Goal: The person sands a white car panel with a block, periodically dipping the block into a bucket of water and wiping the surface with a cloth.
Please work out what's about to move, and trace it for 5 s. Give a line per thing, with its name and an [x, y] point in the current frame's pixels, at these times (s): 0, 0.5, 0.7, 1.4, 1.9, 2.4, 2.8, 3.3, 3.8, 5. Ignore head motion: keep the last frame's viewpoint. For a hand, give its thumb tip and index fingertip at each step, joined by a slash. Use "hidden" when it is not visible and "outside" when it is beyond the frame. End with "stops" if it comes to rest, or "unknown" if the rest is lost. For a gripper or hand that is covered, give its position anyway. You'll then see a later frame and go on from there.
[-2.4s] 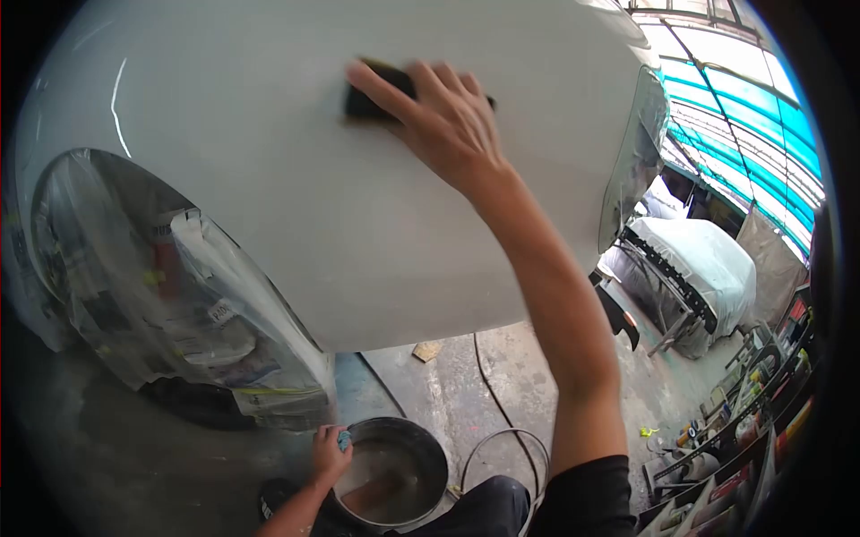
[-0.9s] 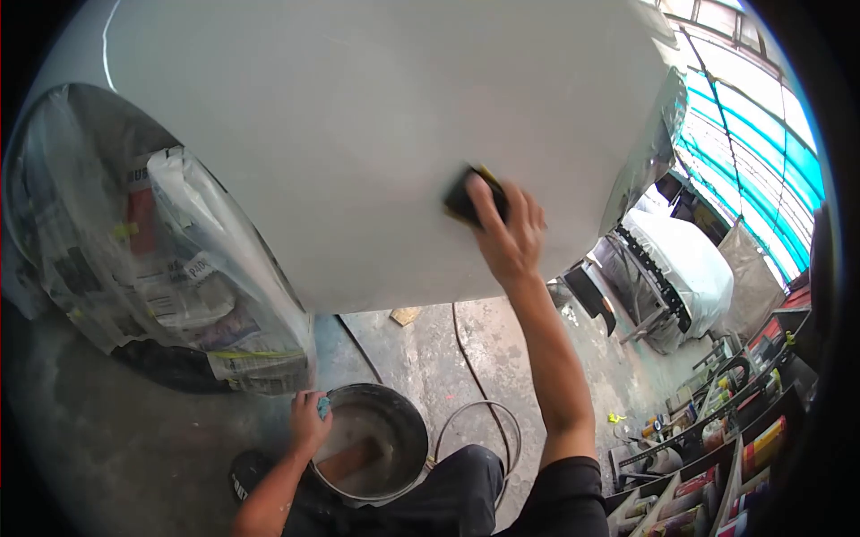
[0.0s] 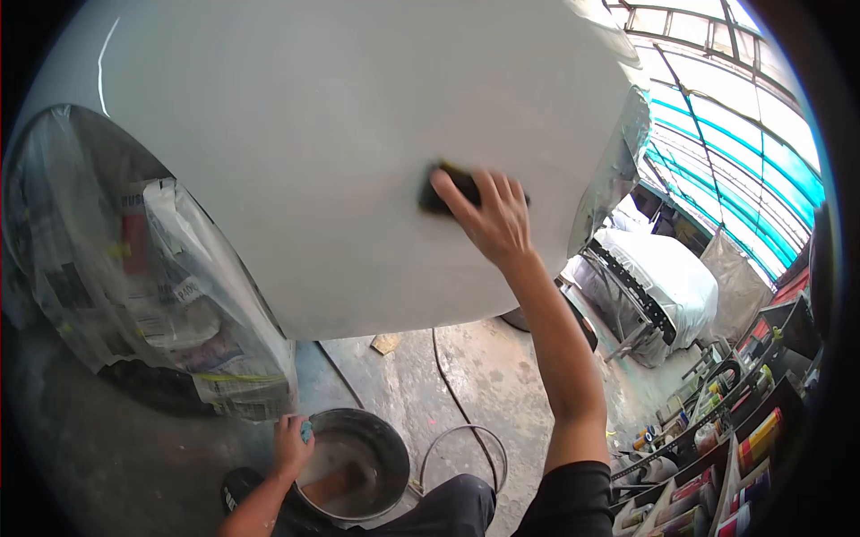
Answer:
black sanding block with sandpaper: [468, 193] [506, 168] [458, 126] [427, 151] [408, 156] [393, 129] [375, 46] [415, 177] [439, 241] [432, 218]
right hand: [462, 200]/[433, 177] [492, 173]/[480, 144] [442, 131]/[413, 98] [411, 159]/[381, 126] [392, 167]/[370, 123] [382, 145]/[350, 100] [362, 70]/[337, 5] [408, 197]/[383, 164] [428, 250]/[407, 230] [422, 226]/[399, 201]

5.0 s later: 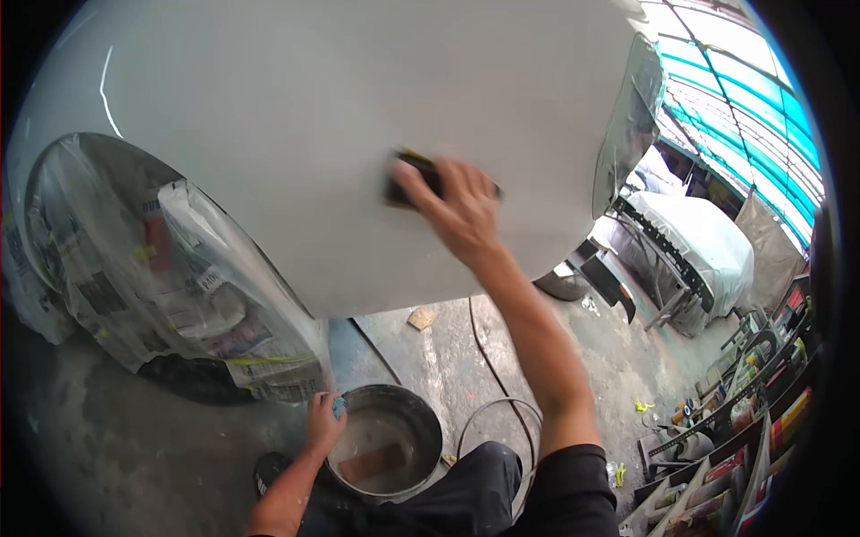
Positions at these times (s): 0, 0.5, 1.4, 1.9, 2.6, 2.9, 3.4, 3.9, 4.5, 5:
black sanding block with sandpaper: [437, 184] [466, 146] [435, 379] [426, 421] [411, 412] [407, 410] [410, 416] [415, 420] [373, 430] [360, 454]
teal cloth: [337, 407] [338, 407] [366, 430] [365, 428] [364, 426] [324, 181] [377, 90] [556, 235] [228, 54] [242, 98]
left hand: [341, 409]/[336, 397] [342, 411]/[337, 398] [370, 435]/[374, 420] [385, 442]/[383, 431] [364, 426]/[362, 419] [306, 133]/[326, 108] [409, 94]/[399, 35] [534, 241]/[547, 240] [252, 43]/outside [248, 113]/[272, 64]
right hand: [429, 194]/[398, 170] [454, 160]/[427, 131] [422, 388]/[427, 361] [400, 412]/[391, 390] [393, 414]/[382, 393] [395, 415]/[384, 396] [394, 423]/[383, 403] [403, 424]/[392, 404] [371, 440]/[363, 419] [353, 459]/[344, 446]

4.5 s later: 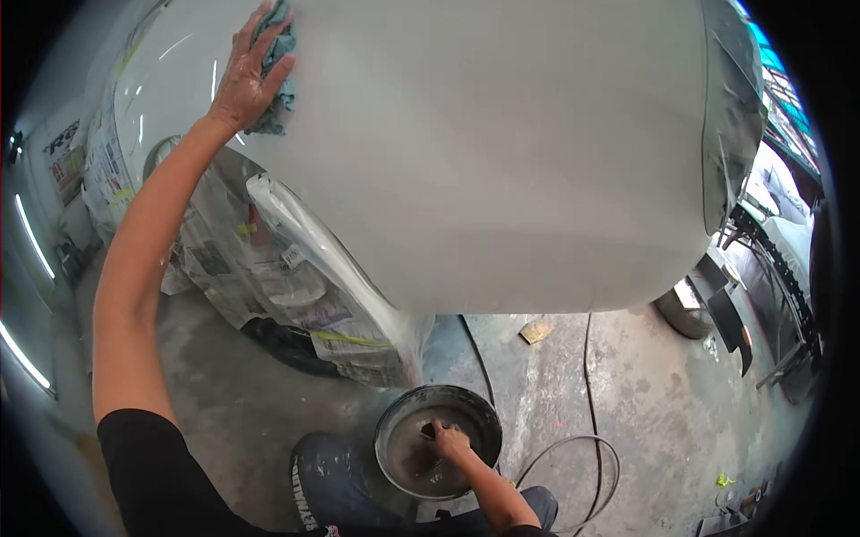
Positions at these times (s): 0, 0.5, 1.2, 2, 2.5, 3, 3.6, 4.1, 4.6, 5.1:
black sanding block with sandpaper: [438, 432] [423, 453] [509, 304] [481, 160] [638, 128] [650, 148] [677, 154] [692, 174] [691, 228] [696, 162]
teal cloth: [274, 70] [295, 103] [434, 423] [426, 409] stops
left hand: [292, 57]/[292, 15] [304, 115]/[314, 71] [417, 433]/[430, 425] [421, 418]/[431, 409] stops
right hand: [431, 441]/[432, 419] [414, 455]/[411, 440] [515, 318]/[497, 277] [497, 149]/[451, 119] [616, 131]/[661, 102] [619, 140]/[677, 138] [659, 146]/[707, 130] [672, 184]/[708, 151] [671, 224]/[709, 201] [677, 167]/[716, 131]

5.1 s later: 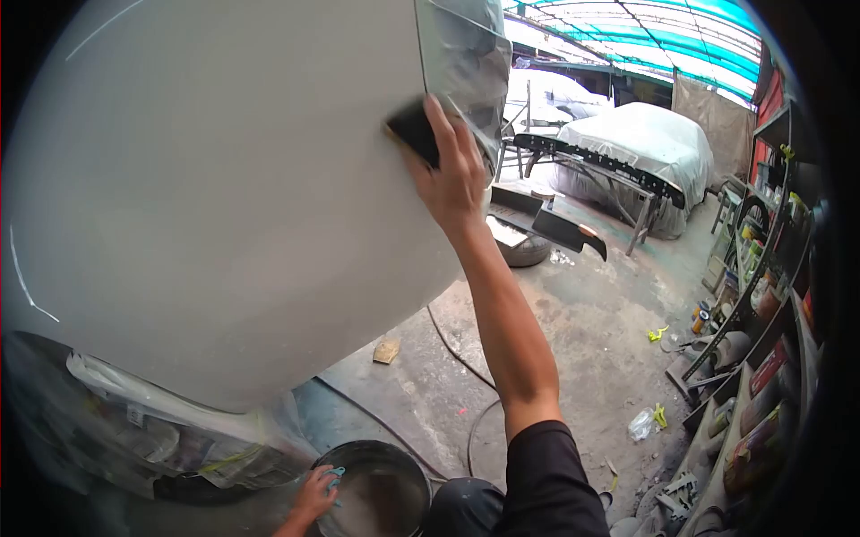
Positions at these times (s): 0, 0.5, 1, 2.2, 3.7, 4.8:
black sanding block with sandpaper: [426, 138] [444, 157] [446, 191] [450, 172] [432, 159] [414, 133]
right hand: [410, 153]/[436, 97] [429, 176]/[454, 126] [430, 203]/[454, 158] [438, 185]/[463, 140] [412, 169]/[443, 120] [391, 132]/[434, 95]

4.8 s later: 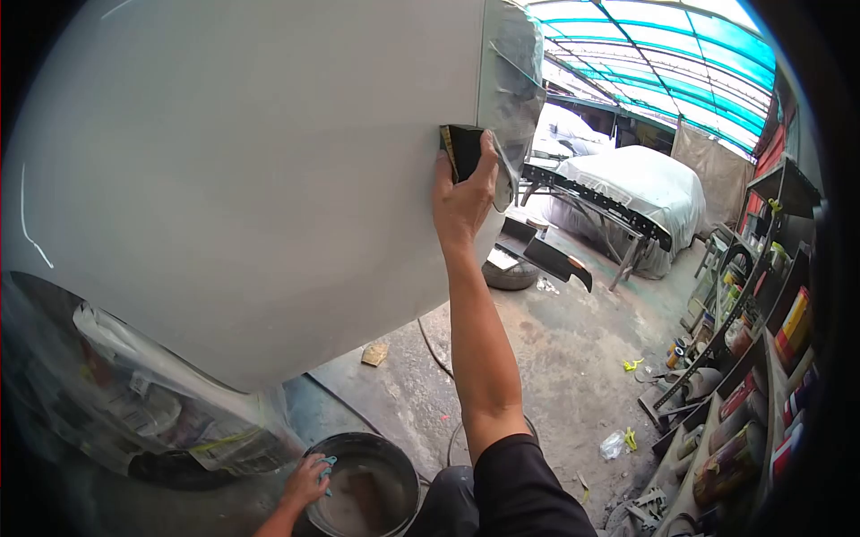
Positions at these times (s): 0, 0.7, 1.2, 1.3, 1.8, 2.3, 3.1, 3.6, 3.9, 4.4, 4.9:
black sanding block with sandpaper: [466, 158] [297, 178] [320, 170] [445, 160] [455, 159] [478, 197] [485, 211] [490, 234] [485, 238] [502, 237] [330, 310]
right hand: [448, 154]/[488, 132] [313, 187]/[297, 143] [327, 183]/[314, 133] [430, 165]/[460, 128] [438, 164]/[478, 129] [464, 200]/[493, 171] [465, 212]/[495, 183] [477, 235]/[506, 211] [470, 237]/[504, 217] [491, 231]/[521, 220] [334, 313]/[311, 296]

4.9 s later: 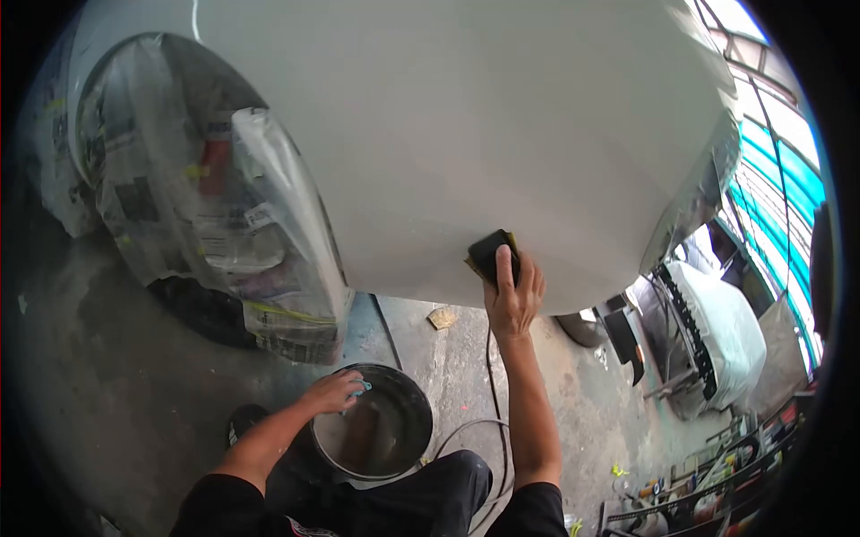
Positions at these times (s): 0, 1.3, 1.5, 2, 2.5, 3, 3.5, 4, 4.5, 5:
black sanding block with sandpaper: [499, 264] [351, 217] [363, 253] [336, 207] [311, 157] [297, 138] [293, 115] [336, 189] [354, 257] [363, 269]
right hand: [492, 268]/[498, 244] [355, 214]/[335, 189] [363, 250]/[352, 232] [334, 206]/[320, 176] [311, 165]/[291, 124] [305, 154]/[271, 114] [304, 140]/[268, 100] [333, 195]/[318, 161] [355, 256]/[342, 237] [362, 262]/[350, 243]

